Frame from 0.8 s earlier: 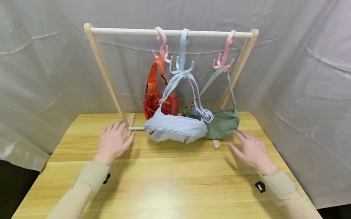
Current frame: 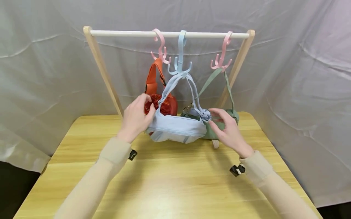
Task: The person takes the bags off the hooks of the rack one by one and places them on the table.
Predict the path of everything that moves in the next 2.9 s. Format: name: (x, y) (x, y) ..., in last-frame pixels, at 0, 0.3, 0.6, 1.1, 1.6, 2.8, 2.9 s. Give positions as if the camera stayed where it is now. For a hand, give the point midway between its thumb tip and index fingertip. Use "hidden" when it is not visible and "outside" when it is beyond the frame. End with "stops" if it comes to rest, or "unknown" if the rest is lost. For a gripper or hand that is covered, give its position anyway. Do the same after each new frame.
left hand: (153, 103) (159, 95) (163, 93) (167, 91) (169, 91) (173, 90) (173, 90)
right hand: (211, 116) (206, 108) (206, 105) (200, 101) (197, 93) (185, 77) (184, 77)

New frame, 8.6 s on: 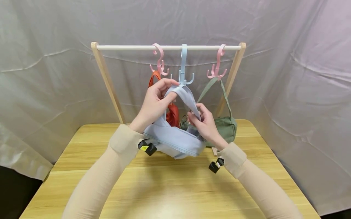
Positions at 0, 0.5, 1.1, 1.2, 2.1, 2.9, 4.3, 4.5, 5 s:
light blue fabric bag: (174, 140) (171, 146) (167, 150) (167, 151) (165, 152) (160, 161) (158, 171) stops
left hand: (179, 88) (174, 97) (164, 101) (161, 101) (156, 102) (157, 115) (135, 135) (135, 139) (140, 151)
right hand: (190, 112) (192, 124) (191, 130) (191, 131) (177, 156) (178, 157) (176, 165) (175, 165) (172, 164)

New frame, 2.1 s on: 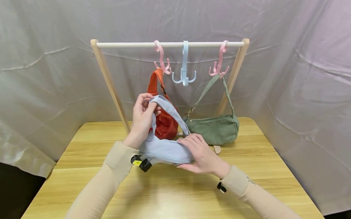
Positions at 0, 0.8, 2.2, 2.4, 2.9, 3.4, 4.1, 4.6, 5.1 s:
light blue fabric bag: (166, 151) (162, 159) (160, 169) (159, 169) (158, 168) (157, 167) (159, 166) (163, 165) (160, 170)
left hand: (156, 100) (158, 113) (137, 133) (137, 137) (141, 149) (142, 155) (147, 169) (144, 165) (138, 164)
right hand: (179, 154) (180, 156) (178, 163) (176, 164) (173, 162) (172, 161) (173, 159) (179, 154) (178, 160)

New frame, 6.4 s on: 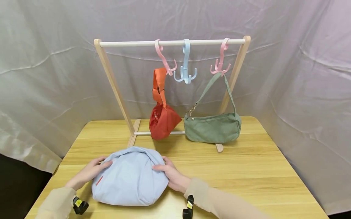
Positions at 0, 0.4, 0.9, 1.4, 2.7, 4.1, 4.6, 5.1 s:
light blue fabric bag: (131, 177) (126, 176) (125, 176) (123, 176) (117, 174) (113, 171) (117, 174) (117, 174)
left hand: (114, 161) (109, 163) (102, 163) (102, 165) (97, 162) (96, 155) (108, 140) (127, 122)
right hand: (154, 163) (150, 163) (154, 167) (155, 169) (149, 164) (145, 164) (155, 159) (166, 146)

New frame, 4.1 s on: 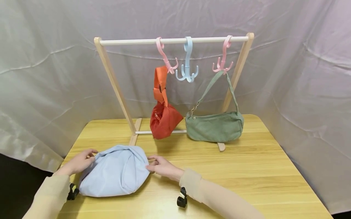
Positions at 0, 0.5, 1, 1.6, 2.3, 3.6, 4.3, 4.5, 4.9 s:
red bag with orange strap: (165, 120) (165, 120) (165, 120) (165, 120) (164, 121) (167, 127) (166, 131) stops
left hand: (98, 155) (109, 140) (129, 122) (141, 99) (153, 85) (160, 95) (163, 88) (162, 87) (158, 84)
right hand: (147, 163) (157, 159) (167, 145) (177, 117) (175, 107) (174, 100) stops

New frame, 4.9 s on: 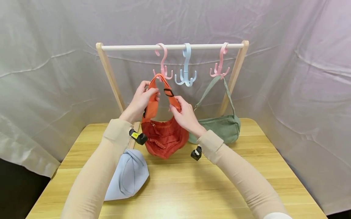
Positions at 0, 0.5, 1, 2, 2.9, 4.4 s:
left hand: (157, 88) (156, 82) (159, 76) (159, 73) (164, 82) (165, 101)
right hand: (171, 104) (173, 105) (173, 105) (173, 111) (180, 123) (193, 121)

